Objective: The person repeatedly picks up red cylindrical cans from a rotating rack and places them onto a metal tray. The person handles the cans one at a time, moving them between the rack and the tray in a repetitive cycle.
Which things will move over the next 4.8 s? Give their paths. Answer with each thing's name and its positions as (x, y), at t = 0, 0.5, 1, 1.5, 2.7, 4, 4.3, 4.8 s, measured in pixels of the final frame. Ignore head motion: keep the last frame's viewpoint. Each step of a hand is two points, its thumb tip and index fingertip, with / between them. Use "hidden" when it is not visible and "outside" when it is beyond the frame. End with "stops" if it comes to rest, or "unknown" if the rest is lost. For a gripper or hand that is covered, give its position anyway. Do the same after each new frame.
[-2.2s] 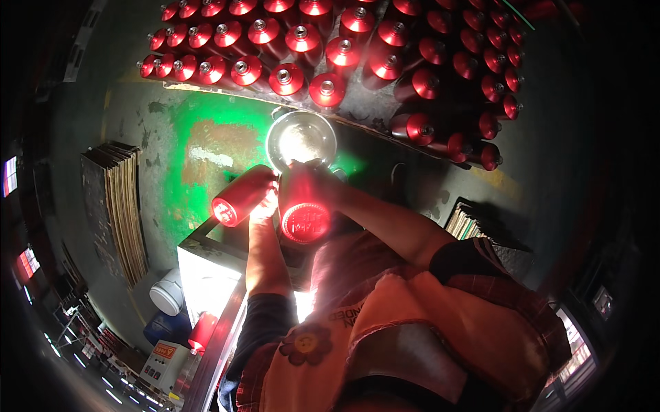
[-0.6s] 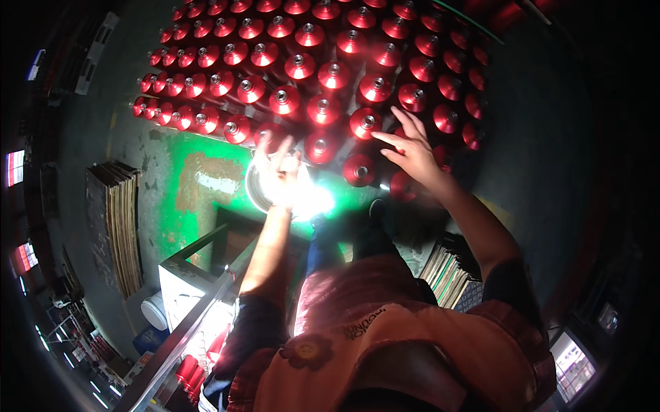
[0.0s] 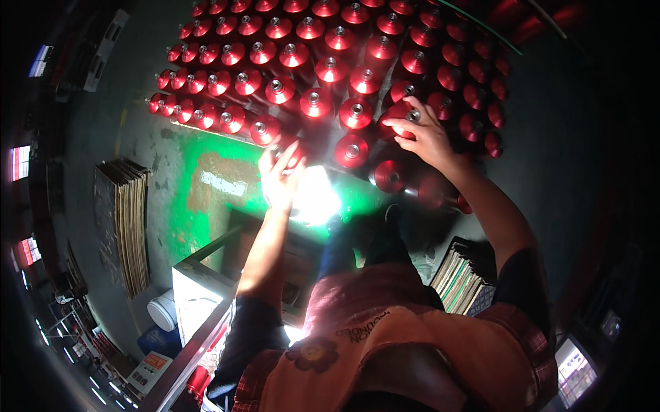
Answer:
red aluminum bottle: (288, 157) (251, 237) (233, 227) (263, 224) hidden hidden hidden hidden
red aluminum bottle: (400, 122) (328, 201) (278, 205) (391, 172) hidden hidden hidden hidden
red aluminum bottle: hidden hidden hidden hidden (308, 139) (319, 340) (296, 382) (243, 399)
red aluminum bottle: hidden hidden hidden hidden hidden (367, 308) (333, 355) (249, 394)
red aluminum bottle: hidden hidden hidden hidden hidden (400, 309) (367, 344) (271, 388)
left hand: (303, 163)/(295, 145) (263, 220)/(261, 213) (240, 217)/(252, 209) (231, 204)/(241, 196) (323, 136)/(322, 126) (321, 353)/(316, 346) (302, 386)/(295, 382) (249, 400)/(244, 398)
right hand: (401, 138)/(389, 121) (363, 157)/(341, 150) (290, 186)/(261, 194) (439, 143)/(426, 121) (370, 168)/(375, 155) (380, 311)/(374, 305) (345, 354)/(337, 352) (259, 396)/(253, 393)

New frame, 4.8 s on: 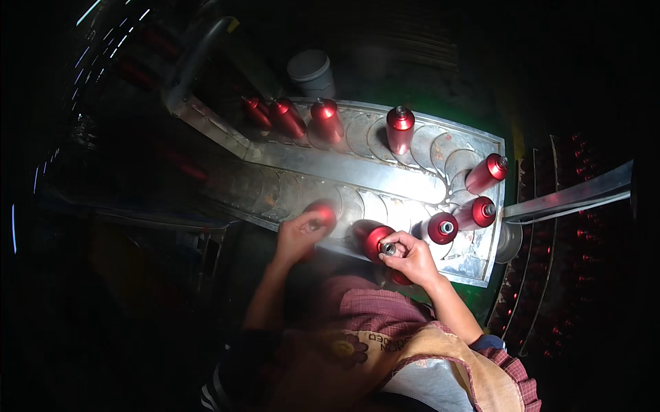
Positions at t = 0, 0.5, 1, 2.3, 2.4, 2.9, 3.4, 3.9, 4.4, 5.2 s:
red aluminum bottle: (319, 218) (296, 221) (396, 137) hidden hidden hidden hidden hidden hidden hidden
red aluminum bottle: (375, 240) (380, 223) hidden hidden hidden hidden hidden hidden hidden hidden
red aluminum bottle: (400, 274) (419, 237) (469, 234) hidden hidden hidden hidden hidden hidden hidden
red aluminum bottle: hidden hidden hidden (556, 330) (556, 330) (563, 320) (559, 326) (482, 325) (379, 269) (264, 159)
red aluminum bottle: hidden hidden hidden (547, 353) (547, 353) (552, 341) (548, 340) (502, 346) (468, 245) hidden
red aluminum bottle: hidden hidden hidden hidden hidden hidden (532, 354) (506, 363) (475, 277) (467, 182)
left hand: (323, 230)/(323, 220) (312, 197)/(315, 182) (404, 95)/(407, 90) (556, 322)/(554, 321) (556, 324)/(556, 322) (557, 328)/(564, 323) (554, 328)/(557, 322) (481, 331)/(485, 321) (368, 287)/(371, 279) (224, 160)/(231, 146)
right hand: (384, 260)/(384, 248) (413, 219)/(415, 203) (494, 253)/(501, 244) (537, 362)/(541, 363) (539, 359)/(542, 360) (548, 341)/(550, 343) (542, 343)/(547, 340) (505, 349)/(507, 341) (469, 257)/(470, 245) (473, 145)/(479, 138)

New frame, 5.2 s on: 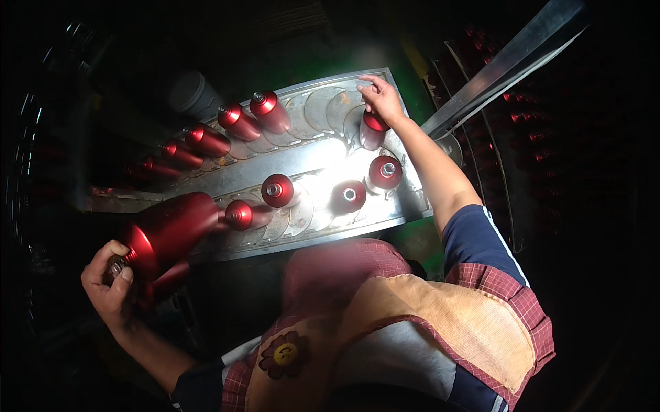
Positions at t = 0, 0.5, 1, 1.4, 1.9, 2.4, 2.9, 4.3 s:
red aluminum bottle: (165, 235) (272, 97) hidden hidden hidden hidden hidden hidden
red aluminum bottle: hidden (357, 187) (356, 144) (315, 111) (322, 79) hidden hidden hidden
left hand: (126, 267)/(123, 243) (267, 87)/(272, 85) (193, 72)/(198, 66) (167, 180)/(174, 158) (293, 212)/(297, 188) (420, 181)/(413, 159) (497, 184)/(495, 183) (480, 141)/(479, 147)
right hand: (360, 91)/(362, 82) (394, 191)/(399, 162) (370, 133)/(372, 123) (321, 102)/(337, 85) (423, 175)/(422, 156) (507, 236)/(506, 225) (526, 227)/(527, 219) (506, 167)/(499, 168)

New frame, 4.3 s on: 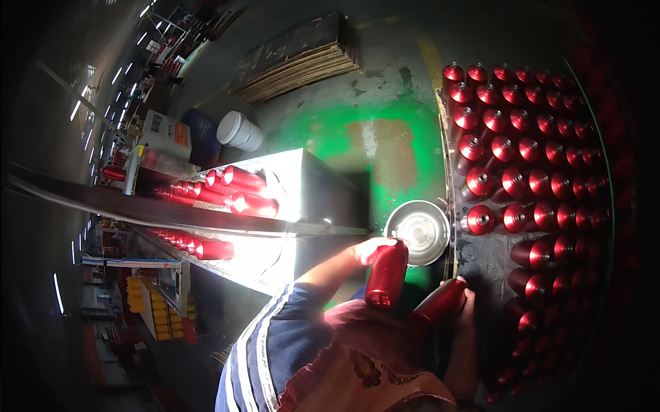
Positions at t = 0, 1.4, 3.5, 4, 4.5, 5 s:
red aluminum bottle: (387, 274) (467, 255) (364, 226) (361, 222) (456, 241) (486, 248)
red aluminum bottle: (439, 304) (492, 317) (395, 267) (392, 273) (466, 355) (476, 349)
left hand: (395, 243)/(407, 246) (460, 270)/(469, 260) (377, 212)/(391, 220) (373, 208)/(388, 224) (456, 227)/(464, 213) (476, 249)/(488, 246)
right hand: (465, 286)/(452, 282) (481, 315)/(495, 307) (402, 260)/(404, 246) (402, 254)/(398, 246) (467, 366)/(483, 362) (468, 356)/(482, 355)

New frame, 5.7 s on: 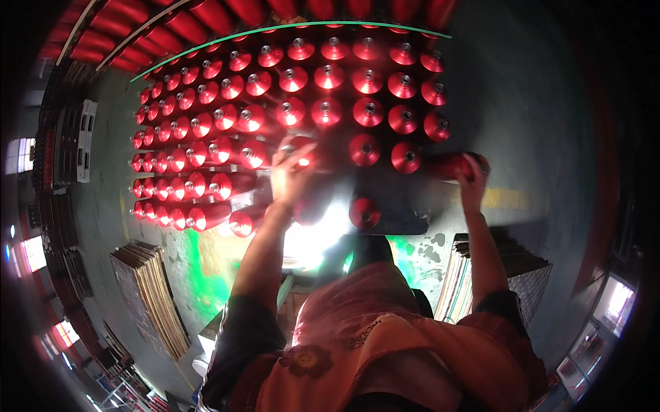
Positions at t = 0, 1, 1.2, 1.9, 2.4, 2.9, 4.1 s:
red aluminum bottle: (301, 154) (246, 296) (247, 297) (261, 294) hidden hidden hidden
red aluminum bottle: (454, 167) (276, 286) (272, 292) (356, 278) (428, 206) (420, 209) hidden
red aluminum bottle: hidden hidden hidden hidden (297, 162) (311, 170) (252, 300)
left hand: (315, 167)/(309, 145) (263, 284)/(259, 275) (260, 285)/(259, 273) (251, 273)/(255, 264) (302, 160)/(291, 143) (328, 171)/(334, 156) (232, 282)/(243, 276)
right hand: (459, 170)/(466, 155) (268, 266)/(258, 267) (264, 266)/(250, 271) (367, 250)/(354, 241) (418, 213)/(420, 200) (412, 205)/(409, 189) (290, 267)/(281, 263)

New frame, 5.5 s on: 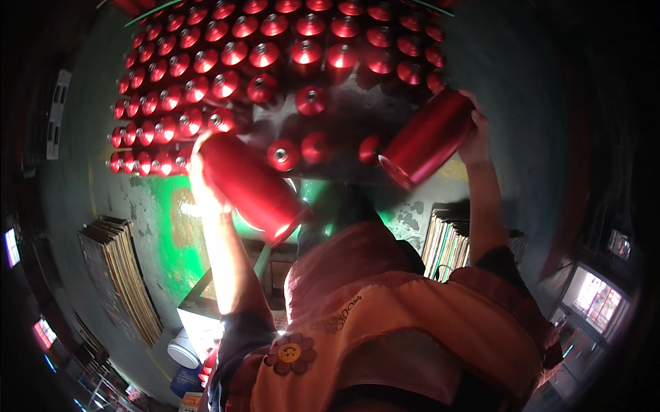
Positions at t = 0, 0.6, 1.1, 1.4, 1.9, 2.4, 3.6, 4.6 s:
red aluminum bottle: (428, 139) (411, 116) (421, 121) stops
red aluminum bottle: hidden (374, 65) (370, 67) (364, 60) (242, 225) (224, 249) (275, 224) hidden
red aluminum bottle: hidden (434, 85) (430, 87) (448, 85) (357, 192) (266, 235) (389, 214) hidden
left hand: (200, 157)/(217, 137) (364, 120)/(371, 108) (378, 85)/(387, 68) (372, 77)/(379, 56) (201, 219)/(217, 198) (217, 239)/(229, 227) (252, 210)/(254, 196) (358, 176)/(361, 168)
right hand: (467, 113)/(448, 91) (407, 136)/(400, 123) (418, 100)/(418, 83) (444, 93)/(446, 77) (394, 152)/(371, 141) (259, 208)/(239, 222) (410, 189)/(399, 173) (383, 174)/(380, 167)

